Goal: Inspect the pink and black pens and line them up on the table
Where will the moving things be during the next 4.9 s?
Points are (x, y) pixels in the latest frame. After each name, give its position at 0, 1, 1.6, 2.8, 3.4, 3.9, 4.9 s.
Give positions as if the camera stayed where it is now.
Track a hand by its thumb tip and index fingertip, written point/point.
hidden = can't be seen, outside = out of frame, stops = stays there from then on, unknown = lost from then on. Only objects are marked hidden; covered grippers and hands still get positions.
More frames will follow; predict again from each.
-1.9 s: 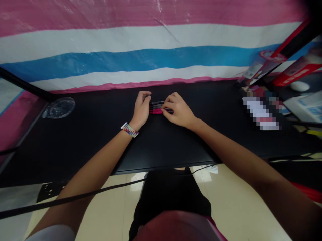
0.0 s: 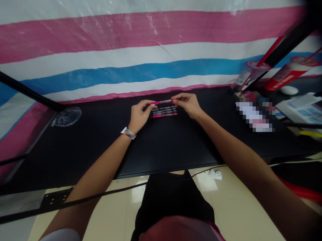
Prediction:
left hand: (155, 103)/(156, 103) (151, 98)/(151, 106) (149, 97)/(148, 107) (150, 98)/(150, 95) (153, 100)/(152, 98) (154, 102)/(154, 102) (154, 101)/(153, 99)
right hand: (171, 102)/(172, 99) (173, 99)/(173, 96) (173, 98)/(174, 96) (172, 99)/(172, 96) (172, 100)/(171, 97) (173, 99)/(172, 97) (176, 95)/(165, 94)

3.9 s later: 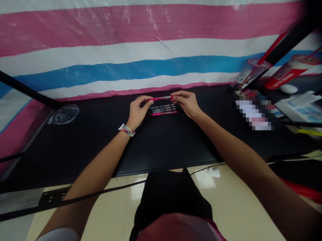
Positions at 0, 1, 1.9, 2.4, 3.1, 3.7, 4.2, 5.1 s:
pink pen: (162, 98) (159, 96) (160, 96) (162, 99) (162, 105) stops
pink pen: (164, 114) (164, 114) (164, 114) (164, 114) (164, 114) (164, 114) (162, 118) (163, 102)
right hand: (172, 98)/(172, 95) (176, 93)/(165, 92) (177, 90)/(165, 89) (172, 99)/(168, 97) (175, 103)/(168, 104) (168, 107)/(165, 108) (164, 118)/(161, 119) (168, 101)/(167, 99)

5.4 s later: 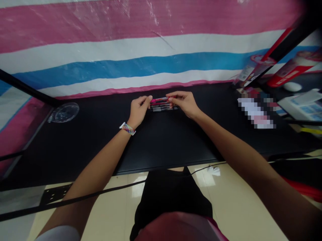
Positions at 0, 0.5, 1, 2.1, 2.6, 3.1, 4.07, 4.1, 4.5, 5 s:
pink pen: (162, 100) (160, 97) (161, 96) (161, 93) (163, 96) stops
left hand: (152, 96)/(153, 103) (148, 92)/(150, 103) (152, 95)/(149, 101) (146, 95)/(147, 93) (152, 96)/(151, 106) (153, 98)/(149, 90) (153, 98)/(152, 101) (153, 99)/(153, 99) stops
right hand: (167, 99)/(166, 96) (170, 96)/(170, 93) (171, 95)/(171, 93) (180, 92)/(180, 89) (174, 96)/(173, 92) (171, 97)/(170, 94) stops

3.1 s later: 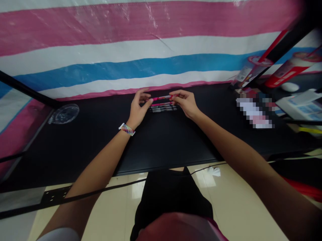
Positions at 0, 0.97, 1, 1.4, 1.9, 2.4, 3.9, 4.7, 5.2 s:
left hand: (153, 99)/(149, 91) (152, 99)/(152, 102) (153, 100)/(152, 100) (153, 100)/(153, 97) (154, 100)/(154, 99) (154, 98)/(153, 97) (155, 98)/(154, 97) (152, 98)/(153, 95) (152, 103)/(154, 101)
right hand: (171, 98)/(170, 95) (170, 98)/(170, 95) (170, 98)/(170, 95) (171, 97)/(170, 94) (171, 99)/(171, 96) (178, 86)/(165, 93) (178, 86)/(169, 89) (171, 94)/(169, 93) (171, 101)/(166, 100)

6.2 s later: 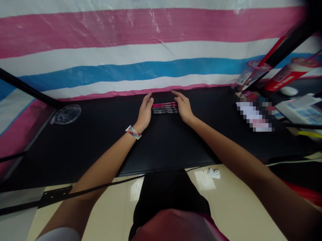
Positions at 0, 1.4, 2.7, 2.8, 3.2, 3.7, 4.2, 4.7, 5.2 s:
pink pen: (165, 106) (164, 114) stops
pink pen: (165, 104) (164, 111) stops
black pen: (165, 113) (164, 122) (164, 99) (164, 98) (163, 99) (163, 98) (163, 99) (161, 96) (161, 97)
black pen: (165, 110) (165, 119) stops
black pen: (165, 108) (164, 116) stops
left hand: (153, 98)/(152, 93) (146, 107)/(147, 103) (157, 101)/(159, 98) (156, 101)/(158, 98) (156, 101)/(158, 100) (154, 100)/(156, 100) (156, 101)/(158, 103) (153, 97)/(152, 99) (150, 96)/(149, 101)
right hand: (175, 98)/(170, 91) (169, 119)/(168, 122) (170, 92)/(172, 97) (169, 93)/(171, 97) (169, 97)/(170, 97) (169, 97)/(169, 98) (169, 97)/(170, 96) stops

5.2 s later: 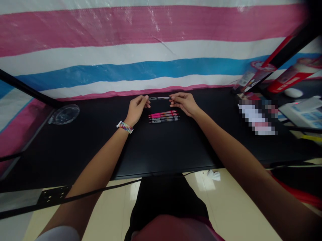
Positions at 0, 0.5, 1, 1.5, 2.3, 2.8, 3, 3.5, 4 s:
left hand: (149, 97)/(148, 102) (147, 96)/(145, 103) (145, 98)/(143, 96) (144, 97)/(143, 95) (148, 97)/(147, 104) (153, 102)/(150, 93) (150, 98)/(150, 93) (152, 103)/(148, 91) (152, 103)/(153, 101)
right hand: (169, 96)/(170, 97) (171, 97)/(171, 95) (174, 96)/(175, 93) (177, 95)/(177, 92) (171, 99)/(171, 96) stops

